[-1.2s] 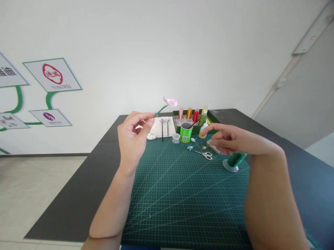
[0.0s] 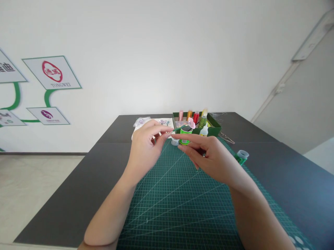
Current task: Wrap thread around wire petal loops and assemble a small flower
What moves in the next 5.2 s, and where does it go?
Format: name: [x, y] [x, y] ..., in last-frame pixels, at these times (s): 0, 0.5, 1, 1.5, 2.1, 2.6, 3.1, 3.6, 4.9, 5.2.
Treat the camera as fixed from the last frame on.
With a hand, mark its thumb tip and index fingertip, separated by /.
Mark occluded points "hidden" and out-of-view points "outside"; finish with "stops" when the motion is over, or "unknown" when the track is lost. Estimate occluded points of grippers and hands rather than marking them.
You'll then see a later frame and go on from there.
pink flower with green wire stem: [185, 126] [188, 129] [191, 134] [194, 141] [201, 153] [206, 162] [209, 159] [201, 145] [186, 133] [187, 134]
left hand: [171, 131]/[175, 133] [169, 134]/[175, 137] [172, 136]/[179, 142] [174, 141]/[182, 146] [182, 149]/[186, 155] [184, 153]/[190, 159] [187, 154]/[190, 158] [181, 142]/[181, 147] [169, 133]/[174, 137] [168, 135]/[174, 139]
right hand: [178, 147]/[170, 137] [185, 154]/[175, 150] [191, 165]/[181, 167] [201, 167]/[188, 165] [216, 143]/[198, 136] [210, 134]/[198, 128] [198, 138]/[187, 133] [187, 146]/[179, 146] [192, 172]/[181, 168] [197, 176]/[187, 176]

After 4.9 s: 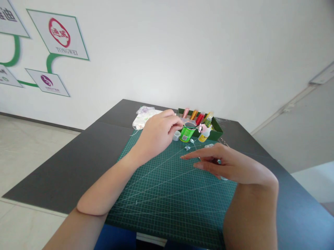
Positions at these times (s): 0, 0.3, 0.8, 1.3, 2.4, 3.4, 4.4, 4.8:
pink flower with green wire stem: [196, 128] [195, 129] [197, 137] [197, 145] [210, 156] [209, 136] [198, 108] [179, 94]
left hand: [178, 124]/[181, 130] [176, 126]/[181, 132] [177, 130]/[181, 136] [180, 135]/[183, 143] [189, 144]/[193, 151] [188, 131]/[193, 133] [180, 117]/[182, 116] [169, 107]/[170, 106]
right hand: [194, 166]/[181, 161] [199, 170]/[187, 169] [214, 173]/[191, 162] [219, 158]/[200, 148] [207, 133]/[195, 126] [194, 143]/[183, 140] [223, 132]/[214, 129] [225, 133]/[216, 129]

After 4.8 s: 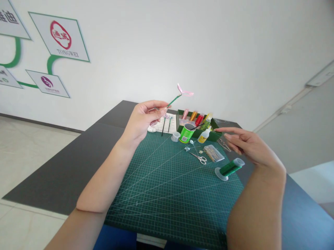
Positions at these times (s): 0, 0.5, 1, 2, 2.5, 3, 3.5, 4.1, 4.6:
pink flower with green wire stem: [179, 96] [164, 83] [173, 96] [195, 120] [198, 127] [201, 139] [204, 152] [209, 157] [209, 148]
left hand: [169, 109]/[170, 107] [158, 102]/[154, 97] [165, 109]/[163, 105] [179, 123]/[183, 124] [182, 127]/[184, 130] [184, 136]/[187, 140] [188, 144]/[190, 148] [192, 148]/[194, 152] [191, 141]/[193, 145]
right hand: [224, 134]/[215, 130] [218, 141]/[216, 138] [231, 140]/[227, 134] [185, 136]/[177, 125] [195, 149]/[182, 148] [204, 153]/[188, 146] [219, 137]/[204, 126] [212, 131]/[200, 125] [197, 133]/[188, 129]

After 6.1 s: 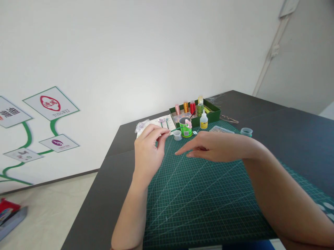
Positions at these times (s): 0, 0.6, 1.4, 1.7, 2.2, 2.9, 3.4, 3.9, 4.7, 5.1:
pink flower with green wire stem: [183, 128] [185, 130] [194, 140] [196, 143] [199, 145] [197, 141] [194, 135] [188, 130] [186, 127] [185, 127]
left hand: [167, 132]/[171, 134] [170, 133]/[174, 135] [177, 139]/[181, 143] [178, 141]/[182, 144] [181, 142]/[183, 146] [178, 140]/[181, 143] [174, 136]/[178, 139] [170, 133]/[174, 135] [170, 134]/[172, 134] [173, 136]/[171, 134]
right hand: [190, 154]/[177, 156] [201, 170]/[184, 170] [202, 137]/[183, 134] [201, 129]/[183, 125] [195, 123]/[181, 118] [189, 128]/[177, 126] [187, 134]/[175, 133] unknown

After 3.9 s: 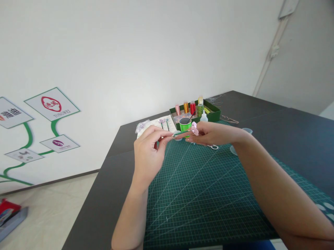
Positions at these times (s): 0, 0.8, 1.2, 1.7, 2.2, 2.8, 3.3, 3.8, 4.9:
pink flower with green wire stem: [188, 131] [186, 128] [186, 128] [186, 136] [183, 151] [184, 151] [185, 151] [188, 156] [206, 171]
left hand: [171, 134]/[175, 136] [171, 135]/[173, 134] [174, 137]/[172, 135] [175, 144]/[175, 143] [175, 157]/[177, 156] [177, 158]/[179, 157] [177, 158]/[179, 158] [177, 160]/[181, 162] [193, 172]/[195, 175]

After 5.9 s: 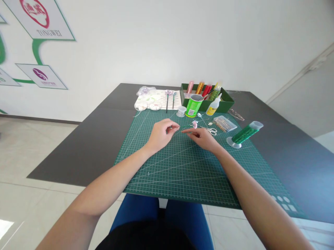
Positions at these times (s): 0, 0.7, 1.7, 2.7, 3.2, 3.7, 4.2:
pink flower with green wire stem: [190, 126] [187, 123] [190, 138] [195, 142] [194, 136] [194, 133] [193, 129]
left hand: [178, 128]/[180, 129] [175, 125]/[178, 126] [176, 135]/[180, 139] [183, 138]/[184, 141] [182, 135]/[183, 137] [181, 132]/[182, 135] [180, 131]/[183, 131]
right hand: [187, 134]/[182, 134] [183, 143]/[177, 145] [191, 141]/[182, 141] [194, 132]/[185, 128] [190, 135]/[182, 131] [188, 137]/[181, 135] [188, 138]/[179, 135]

